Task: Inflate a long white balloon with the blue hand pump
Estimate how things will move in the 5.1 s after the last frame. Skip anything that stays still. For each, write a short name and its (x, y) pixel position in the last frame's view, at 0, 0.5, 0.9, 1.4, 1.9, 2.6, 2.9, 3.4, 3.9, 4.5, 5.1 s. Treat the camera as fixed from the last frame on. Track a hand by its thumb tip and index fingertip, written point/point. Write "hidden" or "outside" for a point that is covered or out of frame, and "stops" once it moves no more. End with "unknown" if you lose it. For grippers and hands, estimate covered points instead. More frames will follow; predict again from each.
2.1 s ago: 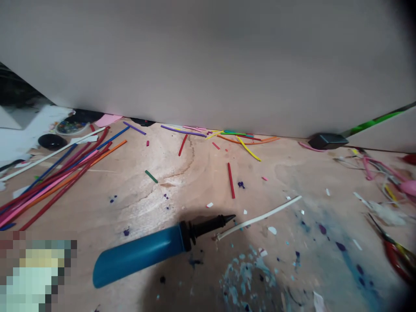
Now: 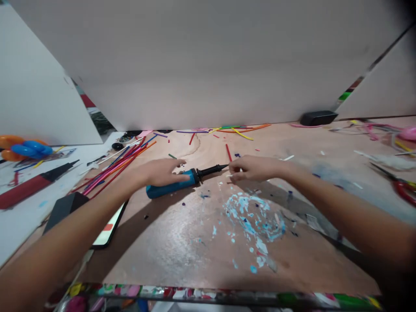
blue hand pump: (184, 180) (179, 173) (179, 173) (185, 163) (213, 146) (198, 156) (205, 165) (215, 172) (218, 176) (212, 172) (211, 174)
long white balloon: (282, 160) (254, 163) (265, 160) (256, 160) (264, 121) (250, 118) (235, 120) (216, 113) (225, 111) (228, 82) (222, 87)
left hand: (189, 178)/(185, 163) (127, 206)/(122, 181) (124, 208)/(121, 182) (190, 170)/(190, 162) (227, 138)/(223, 127) (213, 139)/(205, 147) (232, 147)/(212, 156) (247, 141)/(227, 151) (251, 145)/(229, 159) (243, 142)/(225, 154) (237, 136)/(227, 148)
right hand: (232, 179)/(237, 180) (232, 155)/(238, 156) (251, 147)/(258, 149) (243, 144)/(244, 147) (257, 65)/(253, 77) (251, 64)/(254, 48) (233, 74)/(237, 59) (227, 67)/(220, 51) (244, 71)/(233, 56) (227, 74)/(225, 64) (222, 86)/(218, 75)

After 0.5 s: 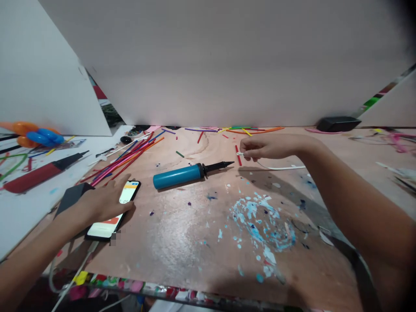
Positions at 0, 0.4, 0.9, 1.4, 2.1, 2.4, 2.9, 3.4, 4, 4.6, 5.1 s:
blue hand pump: (190, 174) (190, 174) (195, 163) (230, 148) (218, 160) (227, 171) (236, 179) (240, 183) (231, 178) (231, 180) (232, 195)
long white balloon: (266, 167) (281, 166) (269, 164) (283, 124) (269, 120) (253, 121) (235, 114) (245, 111) (252, 80) (245, 85) (233, 90)
left hand: (134, 201)/(131, 175) (131, 203)/(129, 176) (199, 170)/(199, 161) (243, 140)/(238, 128) (229, 141)/(219, 148) (252, 151)/(228, 159) (271, 147)/(244, 155) (274, 151)/(247, 163) (265, 147)/(242, 158) (260, 140)/(244, 152) (231, 106)/(231, 98)
right hand: (245, 158)/(251, 159) (268, 151)/(276, 154) (258, 147)/(259, 150) (284, 62)/(277, 75) (284, 61)/(289, 42) (262, 71)/(268, 54) (268, 62)/(256, 44) (285, 68)/(269, 50) (262, 71)/(257, 59) (254, 84)/(247, 71) (242, 95)/(245, 89)

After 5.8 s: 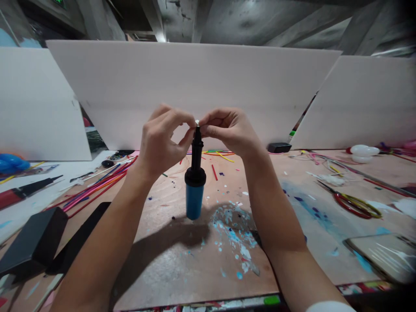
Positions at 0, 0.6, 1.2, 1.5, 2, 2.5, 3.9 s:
blue hand pump: (195, 177) (194, 177) (193, 177) (195, 178) (196, 177) (201, 175) (250, 99)
long white balloon: (197, 124) (196, 127) (200, 159) (197, 130) (198, 130) (177, 118) (191, 188)
left hand: (193, 129)/(194, 127) (190, 131)/(191, 129) (187, 134)/(185, 133) (185, 141)/(189, 137) (194, 145)/(189, 138) (184, 116)/(189, 125) (218, 173)/(211, 179)
right hand: (200, 130)/(199, 125) (201, 135)/(205, 131) (204, 134)/(202, 137) (208, 138)/(206, 144) (211, 140)/(207, 146) (196, 173)/(200, 146) (237, 89)/(231, 100)

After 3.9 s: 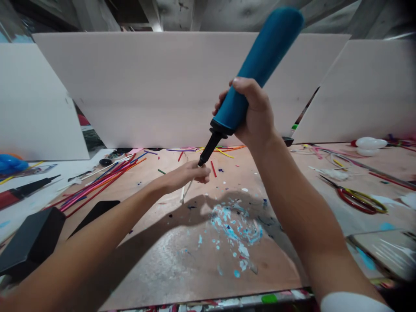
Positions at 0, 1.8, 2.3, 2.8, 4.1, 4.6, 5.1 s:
blue hand pump: (246, 89) (301, 109) (230, 106) (237, 96) (254, 126) (260, 129) (235, 110)
long white balloon: (187, 186) (190, 194) (199, 195) (208, 197) (216, 165) (222, 169) (200, 159)
left hand: (214, 170)/(208, 176) (193, 154)/(189, 159) unknown

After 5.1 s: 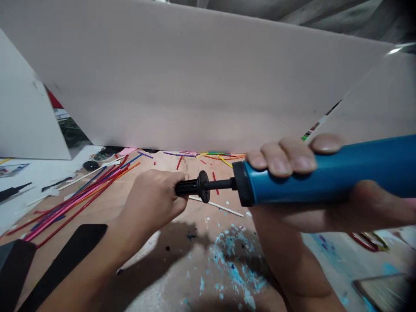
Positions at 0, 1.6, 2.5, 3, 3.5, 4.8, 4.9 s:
blue hand pump: (292, 178) (210, 200) (199, 225) (195, 218) (182, 261) (186, 255) (182, 285)
long white balloon: (213, 205) (161, 225) (185, 151) (176, 153) (176, 169) (187, 121) (183, 113)
left hand: (178, 192)/(179, 198) (170, 167)/(160, 177) (187, 149)/(195, 152) (180, 152)/(182, 158) (160, 147)/(158, 150) (172, 146)/(173, 152) (162, 143)/(161, 148)

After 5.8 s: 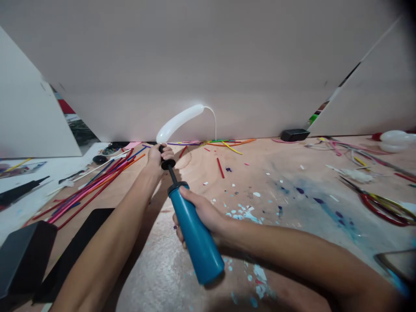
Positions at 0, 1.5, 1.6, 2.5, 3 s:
blue hand pump: (187, 215) (186, 201) (183, 218) (198, 207) (217, 195)
long white balloon: (188, 114) (205, 103) (203, 101) (189, 61) (251, 130)
left hand: (167, 142)/(164, 143) (170, 141)/(169, 143) (163, 141)/(161, 143) (147, 134)/(147, 136) (190, 155)/(187, 165)
right hand: (183, 189)/(174, 212) (184, 177)/(174, 201) (182, 189)/(171, 211) (179, 193)/(178, 183) (197, 163)/(195, 154)

